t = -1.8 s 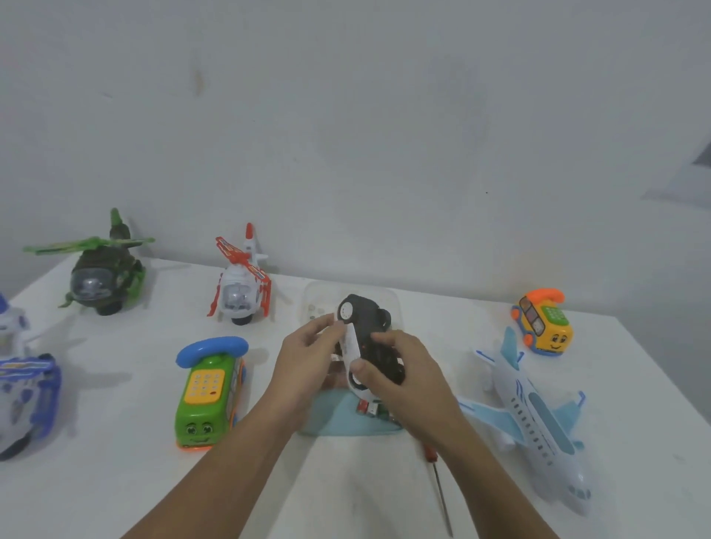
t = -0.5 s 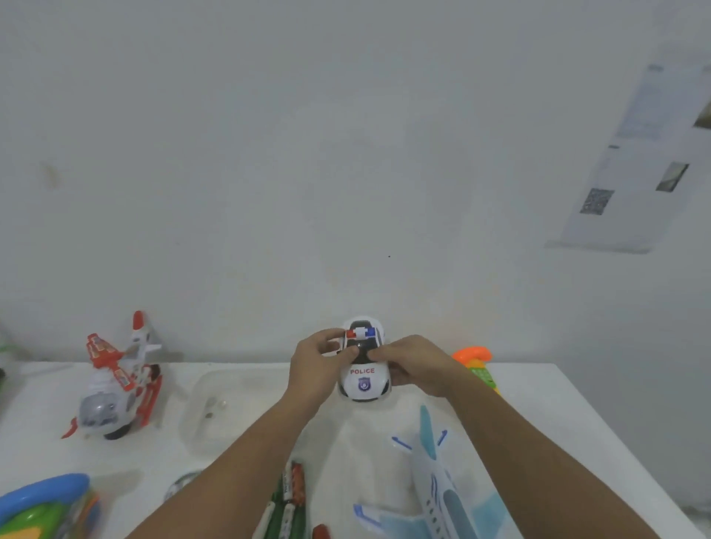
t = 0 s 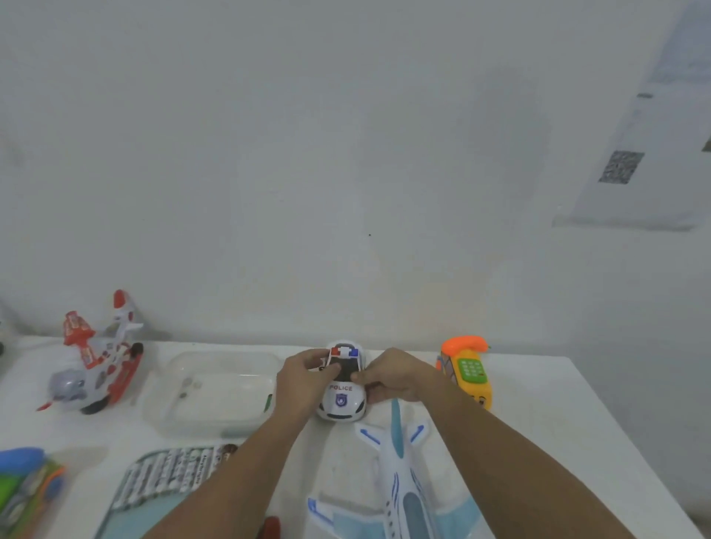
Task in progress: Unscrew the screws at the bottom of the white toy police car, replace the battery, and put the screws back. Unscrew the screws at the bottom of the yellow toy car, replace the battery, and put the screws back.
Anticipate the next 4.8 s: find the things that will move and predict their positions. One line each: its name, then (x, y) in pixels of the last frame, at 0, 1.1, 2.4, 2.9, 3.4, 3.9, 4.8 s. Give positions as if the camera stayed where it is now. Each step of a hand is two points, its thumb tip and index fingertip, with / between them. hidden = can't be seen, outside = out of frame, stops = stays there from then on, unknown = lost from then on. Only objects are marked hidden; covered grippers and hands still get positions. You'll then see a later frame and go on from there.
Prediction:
yellow toy car with blue base: (467, 374) (465, 382) (248, 369) (188, 442) (180, 459) (204, 459) (211, 445)
red-handled screwdriver: (270, 528) (270, 528) (270, 528) (270, 528) (270, 528) outside (222, 415)
yellow battery cover: hidden hidden hidden (121, 438) (103, 454) (146, 450) (155, 433)
left hand: (336, 366)/(331, 351) (484, 370)/(471, 375) (181, 392)/(193, 396) (87, 479)/(96, 439) (76, 516)/(95, 437) (133, 498)/(145, 436) (149, 463)/(149, 423)
right hand: (351, 382)/(355, 383) (502, 368)/(491, 371) (247, 397)/(215, 361) (119, 489)/(131, 436) (129, 499)/(129, 451) outside/(257, 500) (194, 430)/(231, 348)

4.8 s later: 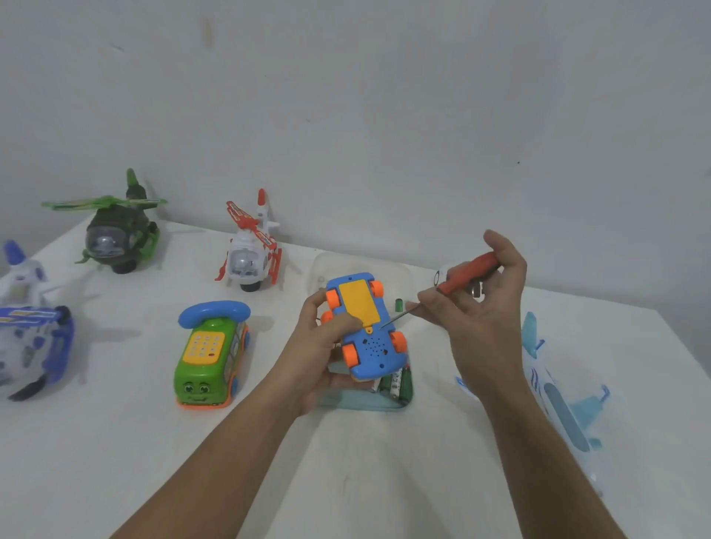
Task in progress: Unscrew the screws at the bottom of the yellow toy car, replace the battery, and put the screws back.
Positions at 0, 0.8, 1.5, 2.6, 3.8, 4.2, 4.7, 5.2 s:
yellow toy car with blue base: (366, 328) (364, 315) (367, 307) (369, 309) (353, 331) (354, 323) (349, 322) (355, 310)
red-handled screwdriver: (440, 290) (435, 296) (438, 294) (453, 277) (468, 271) (436, 314) (451, 223) (403, 226)
yellow battery cover: (359, 302) (355, 290) (358, 282) (361, 283) (437, 299) (430, 361) stops
dark blue AA battery: hidden hidden hidden hidden (355, 306) (354, 298) (349, 294) (356, 280)
dark blue AA battery: hidden hidden hidden hidden (343, 308) (343, 301) (338, 300) (347, 288)
left hand: (359, 323)/(350, 294) (356, 307)/(347, 290) (358, 294)/(353, 284) (358, 298)/(351, 281) (348, 321)/(344, 293) (347, 317)/(339, 277) (341, 310)/(332, 266) (350, 297)/(346, 258)
right hand: (426, 296)/(480, 230) (418, 303)/(459, 274) (417, 302)/(449, 277) (438, 276)/(461, 254) (447, 268)/(450, 284) (432, 327)/(439, 328) (451, 192)/(438, 218) (380, 236)/(393, 223)

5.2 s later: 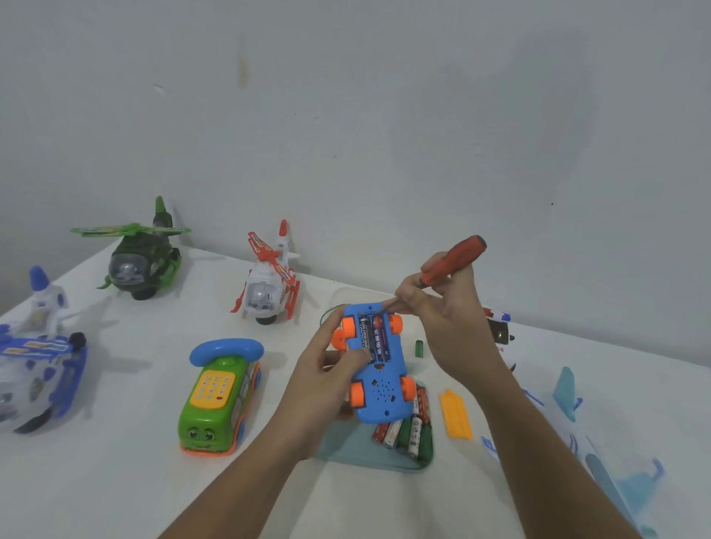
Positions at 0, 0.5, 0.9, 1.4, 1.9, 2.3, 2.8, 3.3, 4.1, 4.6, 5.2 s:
yellow toy car with blue base: (375, 362) (380, 357) (379, 356) (361, 361) (325, 367) (308, 370) (319, 367) (341, 354) (350, 353) (344, 363) (320, 361)
red-handled screwdriver: (431, 275) (432, 255) (444, 258) (371, 322) (390, 341) (389, 326) (389, 300) (388, 316) (408, 337) (360, 321) (381, 353)
dark blue AA battery: (380, 338) (386, 333) (384, 333) (366, 341) (396, 375) (366, 434) stops
dark blue AA battery: (368, 338) (373, 333) (370, 331) (353, 331) (316, 342) (301, 344) (310, 342) (329, 330) (338, 331) (338, 340) (372, 356)
left hand: (371, 346)/(369, 306) (376, 343)/(387, 304) (375, 341)/(383, 305) (360, 341)/(362, 305) (327, 349)/(332, 324) (306, 353)/(302, 310) (318, 352)/(308, 316) (331, 339)/(327, 307) (337, 339)/(325, 306) (335, 346)/(326, 306) (311, 351)/(303, 310)
right hand: (405, 282)/(420, 270) (411, 266)/(419, 249) (422, 263)/(425, 258) (370, 324)/(363, 316) (395, 359)/(399, 353) (367, 419)/(377, 413) (413, 299)/(396, 295) (373, 327)/(386, 317) (384, 336)/(395, 331) (355, 333)/(358, 353) (370, 356)/(379, 363)

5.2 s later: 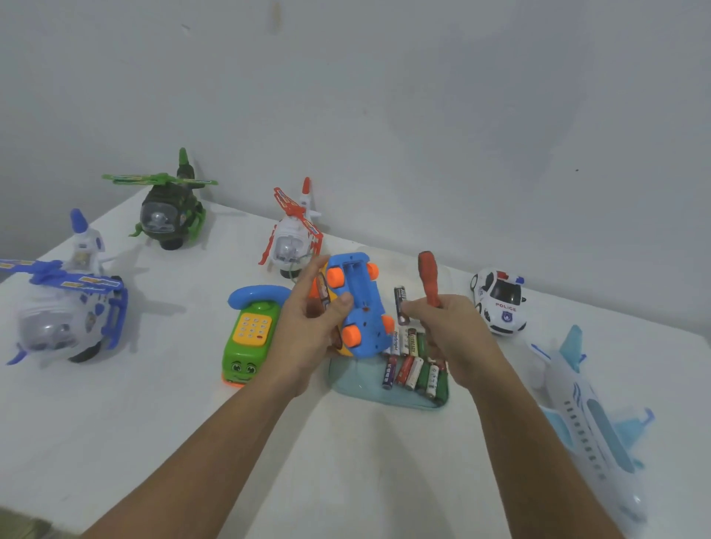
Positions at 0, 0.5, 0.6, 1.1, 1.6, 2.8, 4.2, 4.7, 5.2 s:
yellow toy car with blue base: (358, 304) (352, 296) (352, 295) (361, 301) (365, 292) (378, 298) (390, 313) (383, 314) (367, 304)
red-handled screwdriver: (430, 289) (396, 343) (394, 345) (460, 358) (460, 408) (463, 420) stops
dark blue AA battery: (401, 304) (392, 336) (391, 342) (383, 371) stops
green AA battery: (435, 305) (435, 305) (435, 305) (435, 305) (435, 305) (410, 264) (377, 295) (371, 293) (352, 286)
left hand: (349, 295)/(343, 257) (342, 285)/(327, 242) (341, 286)/(329, 243) (350, 292)/(350, 254) (350, 275)/(344, 238) (364, 285)/(375, 256) (382, 303)/(379, 268) (373, 298)/(361, 266) (353, 292)/(335, 261)
right hand: (401, 304)/(408, 311) (388, 356)/(395, 365) (387, 355)/(395, 362) (469, 366)/(467, 380) (453, 399)/(459, 392) (411, 258)/(417, 253) (384, 304)/(371, 288) (379, 303)/(365, 287) (399, 249)/(384, 250)

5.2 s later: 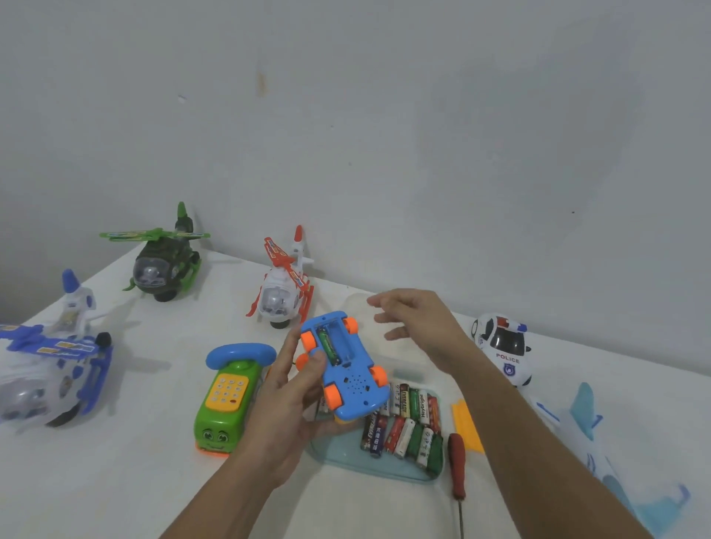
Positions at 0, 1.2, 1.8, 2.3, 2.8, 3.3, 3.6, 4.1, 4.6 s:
yellow toy car with blue base: (344, 366) (361, 379) (372, 371) (369, 365) (370, 367) (380, 367) (381, 369) (388, 371) (391, 367)
green AA battery: (329, 346) (355, 357) (362, 351) (355, 346) (353, 351) (365, 352) (364, 358) (369, 357) (372, 353)
green AA battery: hidden hidden (386, 307) (373, 334) (375, 339) (385, 341) (383, 344) (391, 345) (394, 343)
left hand: (328, 354)/(313, 318) (346, 365)/(346, 336) (357, 349)/(355, 324) (359, 341)/(356, 314) (360, 344)/(359, 314) (370, 348)/(367, 309) (369, 349)/(374, 323) (376, 352)/(382, 326) (379, 349)/(384, 320)
right hand: (382, 301)/(367, 304) (414, 355)/(391, 361) (384, 304)/(387, 291) (367, 327)/(369, 311) (371, 323)/(374, 323) (380, 327)/(392, 316) (447, 333)/(443, 336) (461, 421)/(460, 398) (459, 402)/(457, 390)

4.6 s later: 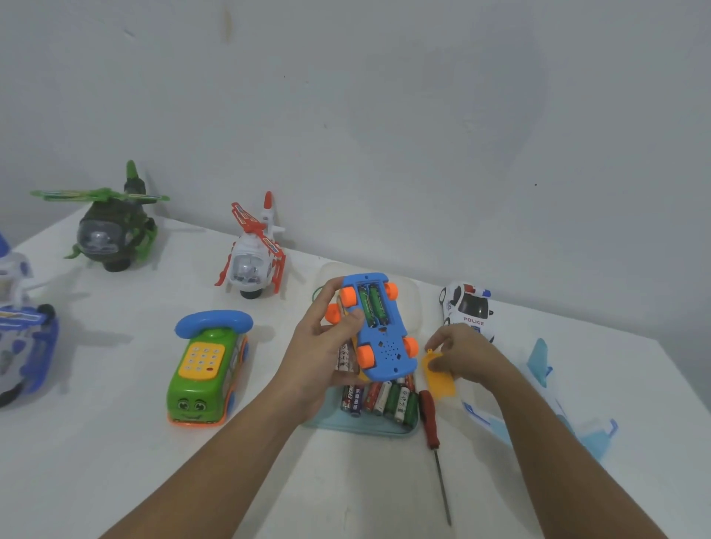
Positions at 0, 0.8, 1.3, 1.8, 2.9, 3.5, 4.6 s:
yellow toy car with blue base: (377, 327) (385, 332) (387, 334) (387, 328) (389, 336) (371, 339) (379, 327)
red-handled screwdriver: (433, 447) (433, 447) (433, 447) (433, 447) (433, 447) (434, 454) (434, 295)
yellow battery cover: (439, 376) (390, 301) (391, 303) (389, 302) (386, 311) (371, 316) (378, 304)
green AA battery: (368, 306) (381, 314) (382, 318) hidden hidden hidden hidden
green AA battery: (379, 303) (394, 318) hidden hidden hidden hidden hidden
left hand: (364, 310)/(369, 280) (381, 310)/(379, 278) (380, 314)/(377, 278) (381, 308)/(383, 277) (386, 329)/(377, 284) (368, 333)/(371, 294) (376, 321)/(377, 283)
right hand: (432, 362)/(430, 351) (412, 315)/(394, 292) (407, 320)/(395, 291) (414, 321)/(384, 289) (418, 331)/(396, 310) (433, 408)/(431, 403) (451, 282)/(485, 248)

